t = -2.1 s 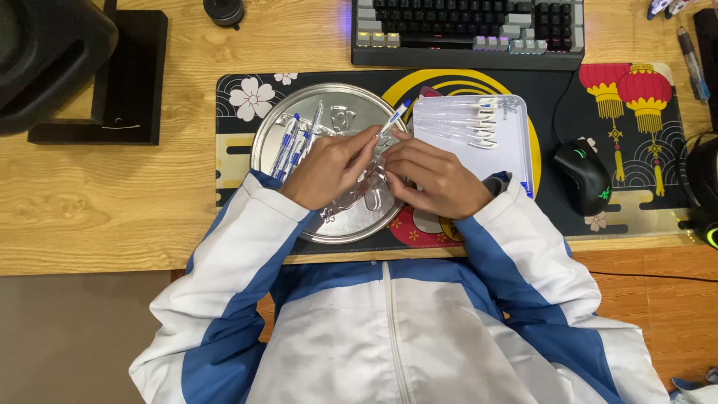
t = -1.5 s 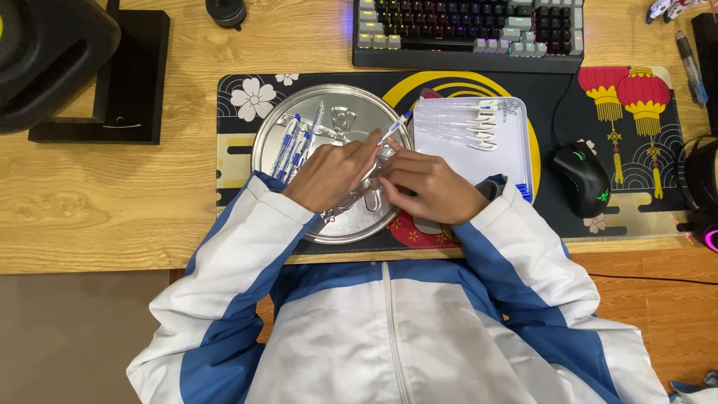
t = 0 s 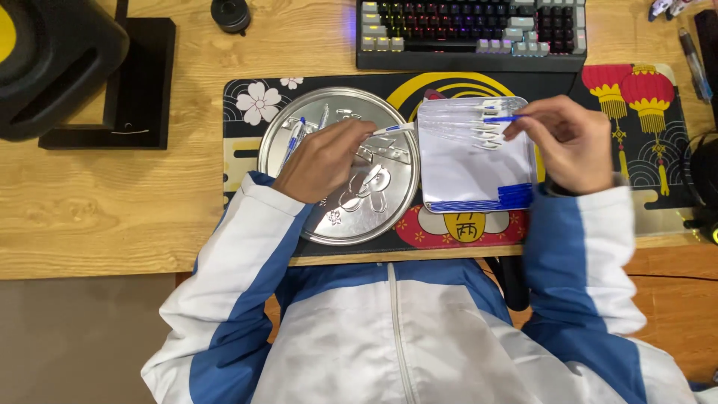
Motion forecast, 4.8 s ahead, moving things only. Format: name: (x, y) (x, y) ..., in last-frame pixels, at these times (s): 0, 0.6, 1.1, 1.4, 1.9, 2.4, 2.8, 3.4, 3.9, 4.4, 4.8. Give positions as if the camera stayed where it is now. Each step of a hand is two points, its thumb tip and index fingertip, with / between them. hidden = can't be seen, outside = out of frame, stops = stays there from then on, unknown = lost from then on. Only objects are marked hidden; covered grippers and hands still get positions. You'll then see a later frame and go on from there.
clear pen with white grip: (378, 132) (389, 145) (390, 149) (390, 152) (391, 149) (392, 137) (384, 119) (389, 119) (391, 124) (399, 143) (403, 150)
blue pen cap: (501, 119) (507, 173) (516, 189) hidden hidden hidden hidden hidden hidden hidden hidden
blue ink refill: hidden hidden hidden hidden hidden (422, 145) (456, 123) (459, 179) (450, 205) hidden hidden
left hand: (353, 142)/(373, 134) (370, 148)/(382, 146) (375, 149)/(381, 148) (379, 151)/(384, 151) (379, 152)/(391, 146) (373, 144)/(388, 136) (366, 123)/(372, 108) (367, 123)/(373, 108) (367, 126)/(377, 119) (380, 143)/(389, 137) (389, 151)/(396, 144)
right hand: (515, 120)/(517, 114) (508, 205)/(500, 182) (517, 208)/(505, 183) (498, 195)/(495, 174) (412, 158)/(406, 144) (440, 150)/(434, 144) (494, 131)/(497, 128) (471, 192)/(458, 171) (456, 206)/(451, 203) (450, 170)/(441, 135) (442, 163)/(435, 147)

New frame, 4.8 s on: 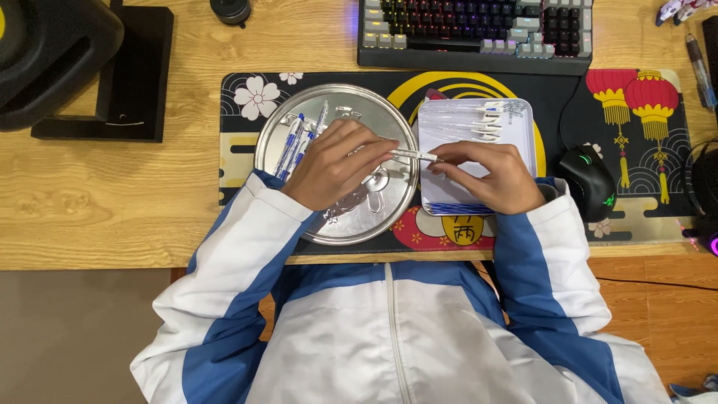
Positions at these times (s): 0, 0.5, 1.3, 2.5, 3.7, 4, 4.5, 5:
clear pen with white grip: (402, 153) (399, 150) (402, 152) (398, 152) (466, 109) stops
left hand: (387, 154)/(395, 148) (386, 152)/(395, 141) (387, 155)/(397, 143) (386, 155)/(395, 150) (368, 149)/(386, 140) (370, 151)/(386, 141) (371, 152)/(385, 142) (350, 132)/(360, 111)
right hand: (441, 167)/(434, 151) (521, 107)/(519, 92) (515, 101)/(520, 98) (461, 141)/(461, 134) (488, 116)/(488, 104) (490, 116)/(489, 105) (491, 122)/(490, 103) (492, 110)/(491, 97)

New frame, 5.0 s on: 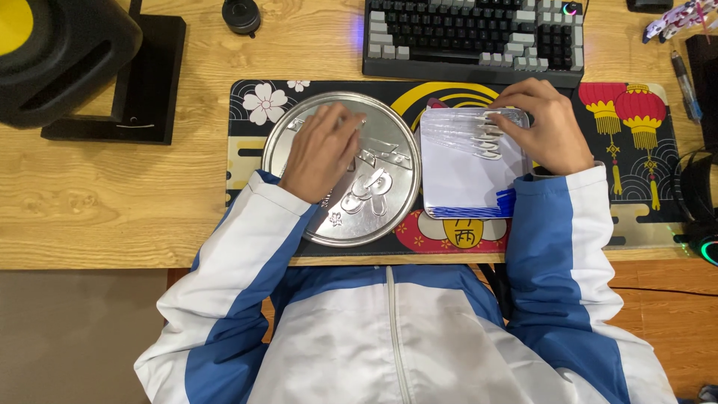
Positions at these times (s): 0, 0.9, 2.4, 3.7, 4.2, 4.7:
clear pen with white grip: hidden (336, 145) (401, 131) (401, 131) (409, 145) (412, 151)
blue pen cap: hidden hidden (423, 113) (421, 109) (438, 134) (445, 142)
left hand: (355, 137)/(365, 117) (342, 150)/(337, 142) (382, 145)/(399, 129) (389, 151)/(402, 129) (389, 153)/(407, 141) (386, 160)/(404, 151)
right hand: (491, 118)/(490, 105) (481, 116)/(479, 113) (408, 177)/(409, 185) (411, 178)/(416, 189) (448, 126)/(441, 165) (453, 128)/(448, 162)

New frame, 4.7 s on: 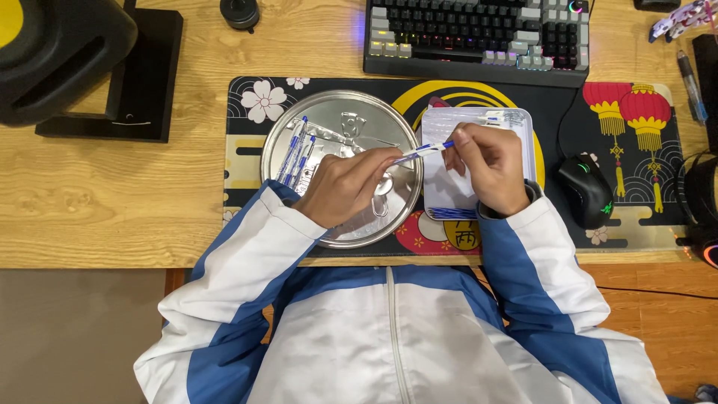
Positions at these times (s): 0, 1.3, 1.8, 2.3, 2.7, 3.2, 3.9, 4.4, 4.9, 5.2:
clear pen with white grip: (413, 154) (405, 162) (402, 165) (402, 165) (403, 165) (402, 175) (398, 158) (400, 159) (402, 162) (403, 166)
blue pen cap: (447, 145) (517, 189) (516, 198) (516, 197) hidden hidden hidden hidden hidden hidden
blue ink refill: hidden (441, 156) (440, 159) (439, 160) (438, 161) (435, 173) (510, 174) (460, 199) (454, 209) hidden
left hand: (386, 163)/(405, 154) (394, 168)/(394, 164) (396, 168)/(394, 166) (395, 168)/(393, 168) (395, 167)/(398, 168) (400, 174)/(403, 175) (391, 165)/(393, 155) (393, 167)/(392, 157) (394, 168)/(404, 157) (395, 170)/(407, 162)
right hand: (455, 130)/(449, 165) (537, 203)/(516, 184) (521, 216)/(510, 193) (513, 210)/(506, 194) (466, 223)/(464, 212) (454, 192)/(451, 163) (554, 184)/(544, 179) (479, 203)/(475, 192) (465, 209)/(459, 200) (441, 178)/(434, 158)

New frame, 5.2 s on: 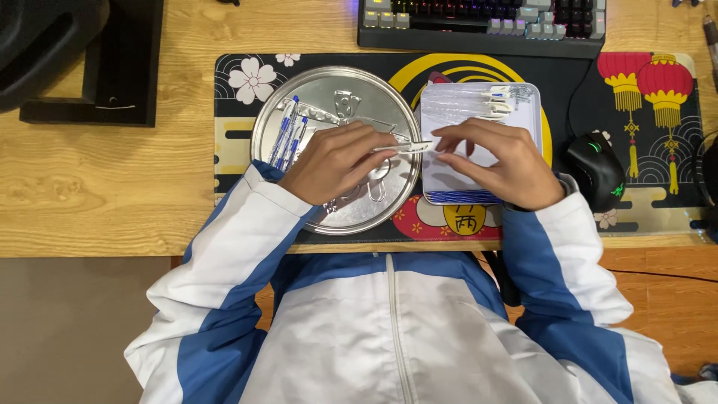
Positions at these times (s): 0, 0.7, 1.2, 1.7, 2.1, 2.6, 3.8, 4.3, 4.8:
clear pen with white grip: (398, 148) (399, 153) (400, 151) (402, 153) (400, 154) (400, 153) (399, 160) (471, 98) (474, 99)
left hand: (390, 152)/(402, 143) (393, 155)/(401, 156) (376, 144)/(401, 150) (383, 147)/(402, 150) (385, 149)/(400, 150) (387, 150)/(401, 152) (396, 161)/(403, 155) (382, 147)/(405, 129) (381, 149)/(404, 131)
right hand: (440, 160)/(432, 139) (424, 158)/(414, 148) (513, 98)/(524, 83) (530, 95)/(533, 87) (527, 101)/(529, 93) (530, 93)/(534, 81) (416, 163)/(413, 154) (496, 106)/(497, 96) (500, 108)/(501, 97)

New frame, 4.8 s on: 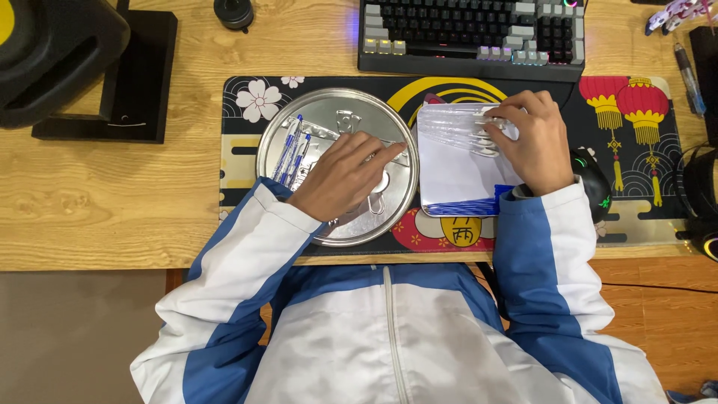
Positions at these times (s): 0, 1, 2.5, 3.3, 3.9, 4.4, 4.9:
clear pen with white grip: hidden hidden hidden (331, 149) (365, 158) (367, 140) (367, 143)
left hand: (381, 164)/(403, 147) (339, 144)/(321, 137) (309, 137)/(305, 118) (336, 157)/(333, 148) (374, 164)/(373, 154) (371, 146)/(380, 134) (371, 150)/(378, 136)
right hand: (491, 127)/(492, 117) (427, 120)/(431, 108) (390, 159)/(393, 161) (389, 162)/(392, 163) (383, 162)/(380, 152) (399, 154)/(389, 143) (387, 183)/(387, 186)

